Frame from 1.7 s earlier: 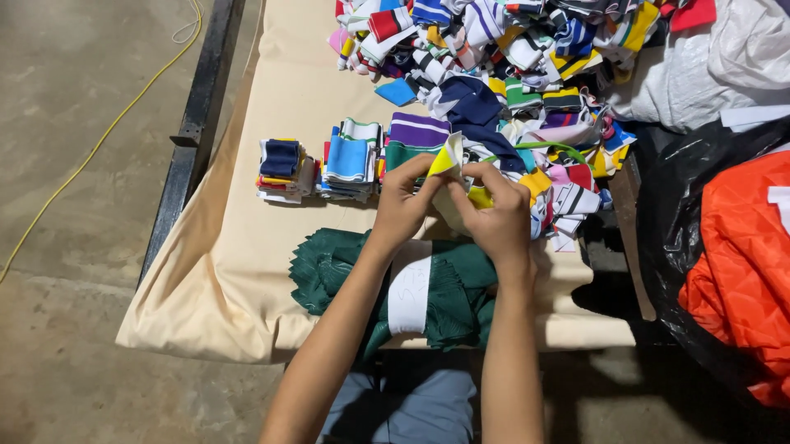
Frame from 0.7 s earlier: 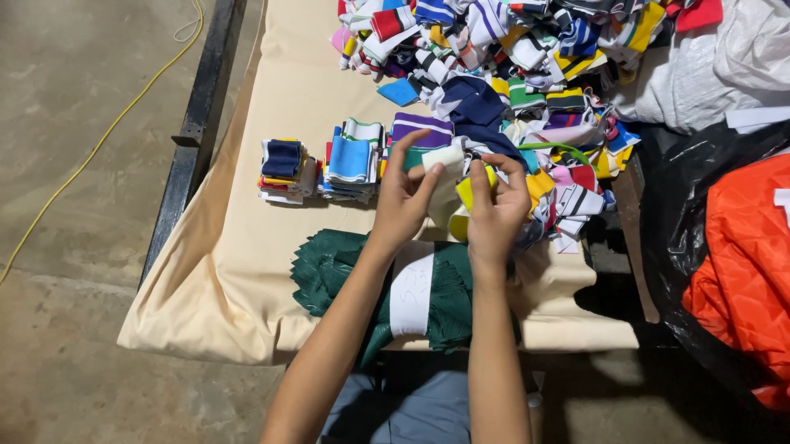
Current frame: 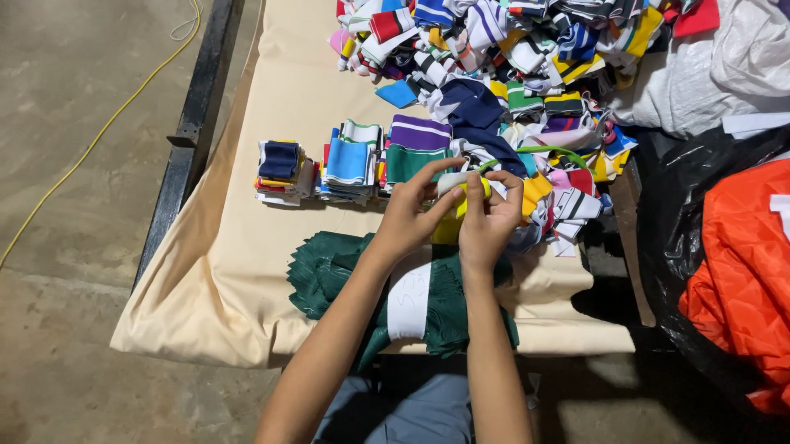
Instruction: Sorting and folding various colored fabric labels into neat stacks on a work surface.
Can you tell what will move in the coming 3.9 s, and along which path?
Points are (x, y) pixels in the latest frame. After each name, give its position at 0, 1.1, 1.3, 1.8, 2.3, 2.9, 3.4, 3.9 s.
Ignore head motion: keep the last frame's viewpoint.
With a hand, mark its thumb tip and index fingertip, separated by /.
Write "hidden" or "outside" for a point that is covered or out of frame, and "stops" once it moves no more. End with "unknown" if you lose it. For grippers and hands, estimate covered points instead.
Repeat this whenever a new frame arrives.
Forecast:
yellow and white fabric label: (457, 200) (441, 202) (446, 199) (452, 197) (459, 196) (456, 200) (437, 170) (399, 175)
left hand: (456, 194)/(460, 160) (439, 176)/(439, 160) (437, 175)/(448, 161) (439, 172)/(460, 158) (452, 186)/(467, 163) (452, 186)/(465, 164) (423, 134)/(441, 116) (320, 133)/(336, 115)
right hand: (472, 178)/(488, 175) (446, 177)/(443, 178) (448, 179)/(447, 178) (456, 180)/(454, 181) (461, 176)/(462, 180) (456, 177)/(457, 185) (434, 185)/(434, 194) (472, 197)/(470, 218)

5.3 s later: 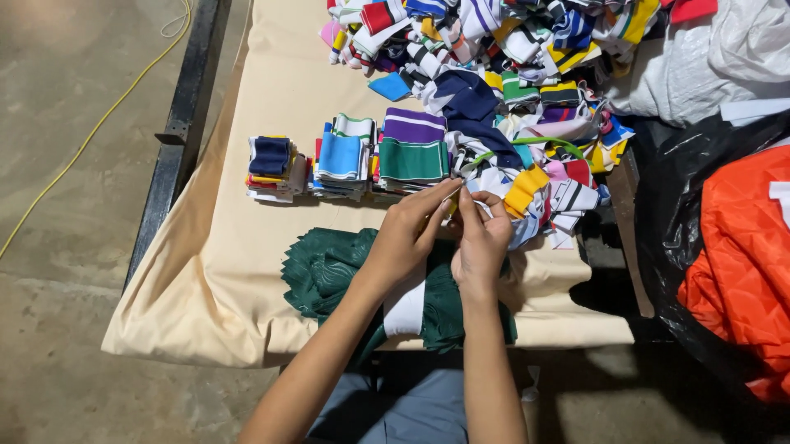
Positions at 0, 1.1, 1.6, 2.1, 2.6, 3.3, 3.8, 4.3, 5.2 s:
yellow and white fabric label: (456, 201) (454, 200) (439, 184) (411, 189) (396, 205) (409, 180) (410, 185) (424, 192) (464, 200)
left hand: (449, 205)/(463, 179) (445, 208)/(453, 169) (411, 181)/(459, 215) (397, 170)/(409, 142) (362, 168)/(377, 150) (369, 138)/(396, 119) (391, 155)/(396, 126) (401, 161)/(415, 133) (472, 209)/(478, 171)
right hand: (462, 189)/(472, 195) (460, 191)/(474, 190) (467, 191)/(485, 182) (445, 202)/(462, 190) (421, 211)/(418, 186) (434, 189)/(421, 202) (446, 185)/(424, 193) (461, 188)/(440, 193) (486, 187)/(467, 212)

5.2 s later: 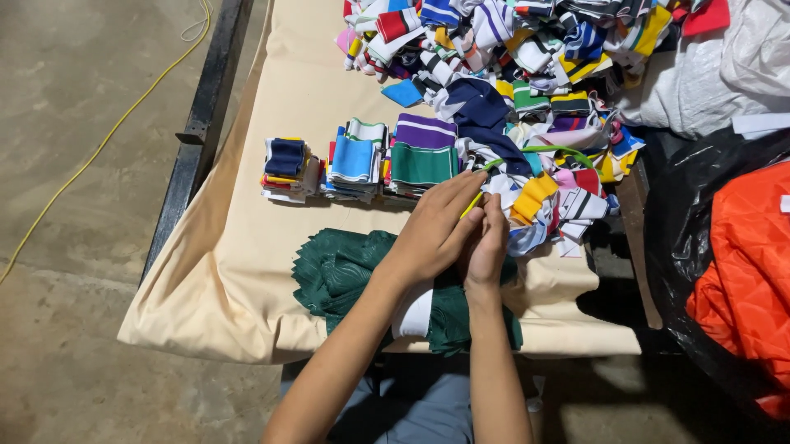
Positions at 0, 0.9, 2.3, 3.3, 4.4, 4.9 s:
yellow and white fabric label: (473, 205) (434, 196) (277, 162) (287, 156) stops
left hand: (480, 213)/(488, 176) (434, 194)/(431, 185) (270, 164)/(262, 167) (525, 179)/(515, 183) (479, 168)/(481, 172) (498, 191)/(501, 187)
right hand: (495, 192)/(476, 216) (454, 194)/(446, 214) (283, 158)/(280, 150) (479, 153)/(475, 143) (482, 174)/(487, 182) (498, 185)/(502, 149)

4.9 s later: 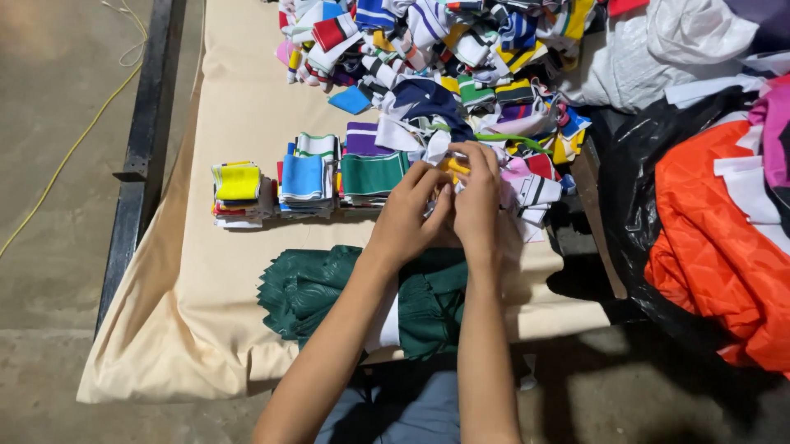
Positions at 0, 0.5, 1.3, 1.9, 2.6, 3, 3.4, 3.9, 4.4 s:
white fabric label with black stripe: hidden hidden (366, 150) (363, 177) (348, 188) (356, 183) (368, 197) (372, 192) (362, 188)
left hand: (449, 190)/(451, 185) (476, 206)/(478, 192) (353, 166)/(344, 143) (355, 172)/(355, 174) (302, 177)/(338, 187) (320, 171)/(345, 190) (332, 167)/(356, 158) (341, 178)/(391, 193) (357, 177)/(380, 165)
right hand: (453, 181)/(451, 145) (477, 195)/(474, 183) (371, 160)/(366, 148) (378, 167)/(374, 171) (382, 169)/(376, 190) (386, 162)/(377, 164) (408, 169)/(399, 169) (374, 167)/(367, 163) (366, 176)/(360, 155)

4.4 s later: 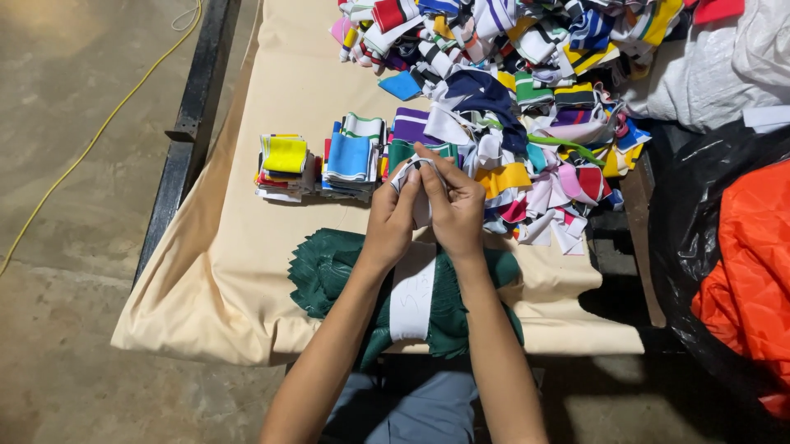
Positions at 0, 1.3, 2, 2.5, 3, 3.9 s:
white fabric label with black stripe: (416, 180) (389, 173) (384, 178) (402, 176) (421, 180) (439, 177)
left hand: (414, 169)/(438, 159) (338, 157)/(360, 134) (335, 161)/(359, 136) (371, 158)/(391, 128) (426, 177)/(437, 144) (437, 206)/(435, 138)
right hand: (421, 169)/(418, 147) (417, 170)/(459, 126) (397, 190)/(399, 177) (430, 168)/(424, 188) (432, 173)/(429, 202) (442, 167)/(454, 200)

